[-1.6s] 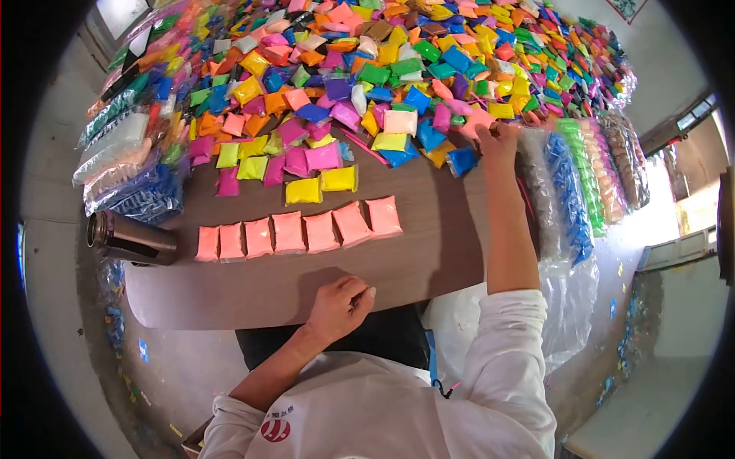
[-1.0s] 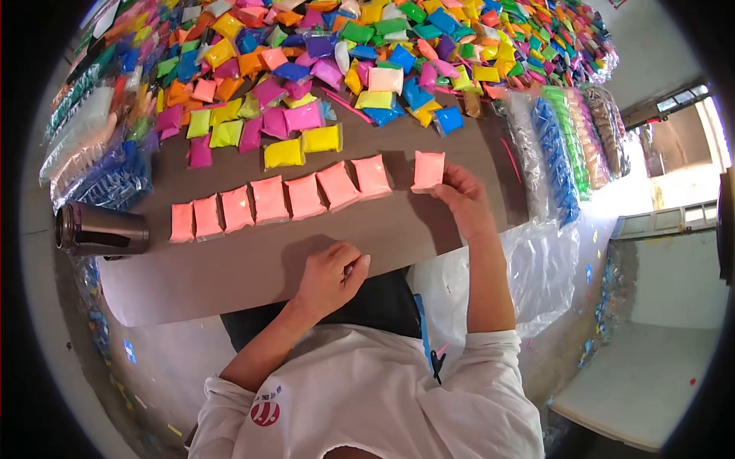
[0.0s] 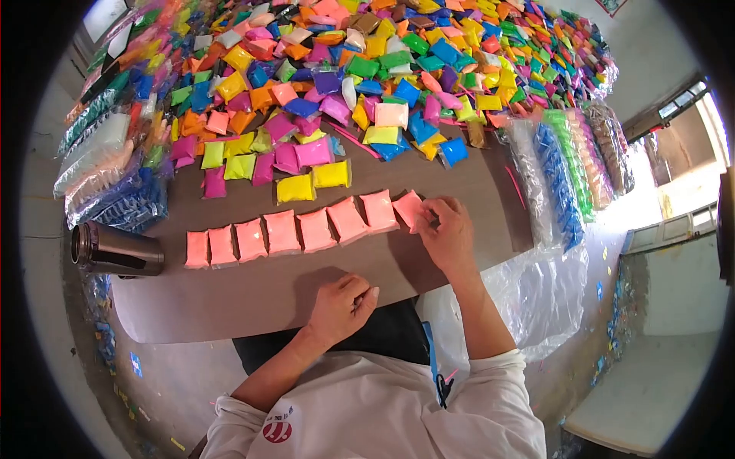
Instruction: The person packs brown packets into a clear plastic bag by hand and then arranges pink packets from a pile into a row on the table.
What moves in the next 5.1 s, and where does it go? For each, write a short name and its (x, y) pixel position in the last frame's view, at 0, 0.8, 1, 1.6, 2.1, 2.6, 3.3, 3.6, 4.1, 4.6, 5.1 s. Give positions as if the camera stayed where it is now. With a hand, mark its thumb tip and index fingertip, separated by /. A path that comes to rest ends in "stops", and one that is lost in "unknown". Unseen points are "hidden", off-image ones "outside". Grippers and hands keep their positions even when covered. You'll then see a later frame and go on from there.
pink packet: (450, 101) (426, 79) (434, 73) (449, 161) (386, 253) (354, 275) (349, 269) (363, 287) (345, 273) stops
left hand: (373, 291)/(366, 294) (373, 292)/(368, 295) (373, 292)/(369, 293) (374, 290)/(366, 294) (364, 282)/(362, 290) (368, 295)/(369, 289) (356, 284)/(357, 281) (373, 298)/(374, 280) (347, 275)/(360, 274) (346, 278)/(360, 278) (350, 281)/(364, 264)
right hand: (421, 215)/(427, 205) (429, 85)/(433, 79) (432, 73)/(436, 73) (451, 151)/(446, 145) (381, 245)/(379, 241) (354, 276)/(347, 263) (362, 272)/(354, 267) (370, 289)/(368, 281) (375, 275)/(361, 270) (374, 268)/(361, 268) (377, 271)/(368, 268)

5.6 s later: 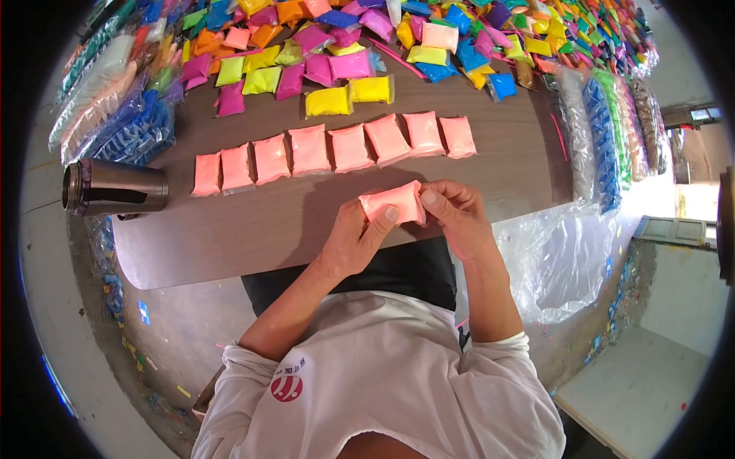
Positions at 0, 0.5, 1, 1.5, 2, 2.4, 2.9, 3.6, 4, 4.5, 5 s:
pink packet: (392, 204) (393, 204) (393, 206) (395, 207) (392, 206) (392, 206) (394, 206) (404, 211) (402, 209) (405, 215) (504, 150)
left hand: (398, 208)/(406, 202) (401, 208)/(403, 208) (402, 211)/(408, 201) (406, 212)/(407, 210) (398, 209)/(397, 217) (400, 208)/(400, 215) (401, 209)/(398, 216) (413, 220)/(403, 215) (405, 214)/(401, 214) (414, 221)/(406, 217) (413, 224)/(402, 227)
right hand: (429, 192)/(415, 198) (425, 203)/(421, 201) (430, 203)/(417, 200) (425, 202)/(421, 193) (424, 198)/(419, 199) (423, 192)/(415, 182) (422, 194)/(418, 180) (433, 196)/(429, 198) (505, 191)/(502, 189) (458, 208)/(459, 187) (518, 149)/(510, 148)

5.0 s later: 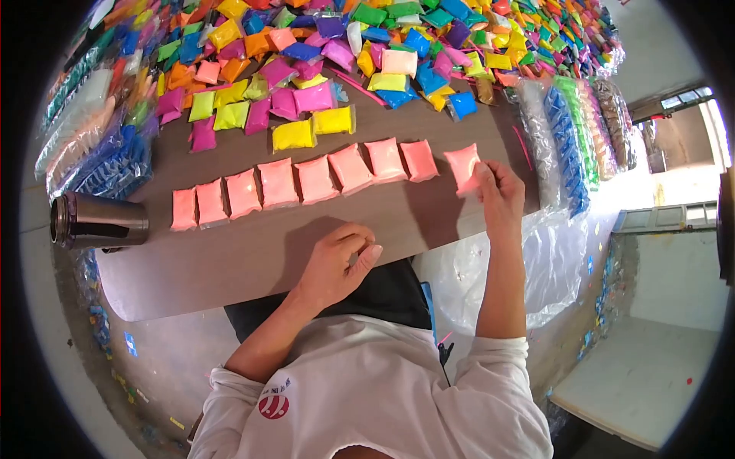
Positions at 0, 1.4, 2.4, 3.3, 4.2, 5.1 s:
pink packet: (464, 169) (447, 156) stops
pink packet: (506, 78) (506, 78) (501, 77) (489, 71) (474, 161) (477, 159)
right hand: (478, 167)/(470, 167) (489, 155)/(474, 158) (503, 73)/(511, 70) (496, 63)/(489, 60) (484, 157)/(488, 146) (450, 159)/(459, 139)

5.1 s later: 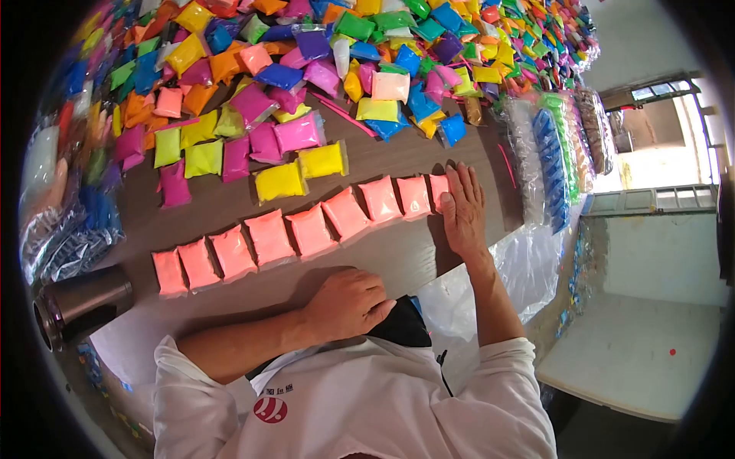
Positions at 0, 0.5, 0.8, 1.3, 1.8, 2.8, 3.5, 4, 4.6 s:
pink packet: (255, 59) (255, 59) (255, 59) (255, 59) (255, 59) (255, 59) (262, 40) (313, 53) (501, 194)
pink packet: (311, 232) (311, 232) (311, 232) (318, 223) stops
left hand: (392, 307)/(372, 305) (389, 307)/(375, 305) (390, 306)/(378, 301) (388, 308)/(377, 302) (388, 307)/(390, 293) (389, 307)/(375, 304) (390, 307)/(376, 303) (387, 305)/(372, 300) (392, 306)/(379, 304)
right hand: (446, 195)/(452, 170) (394, 201)/(394, 173) (350, 228)/(348, 191) (320, 240)/(309, 205) (252, 277)/(225, 246) (348, 82)/(361, 48) (253, 51)/(268, 44) (324, 37)/(319, 44) (506, 188)/(498, 183)

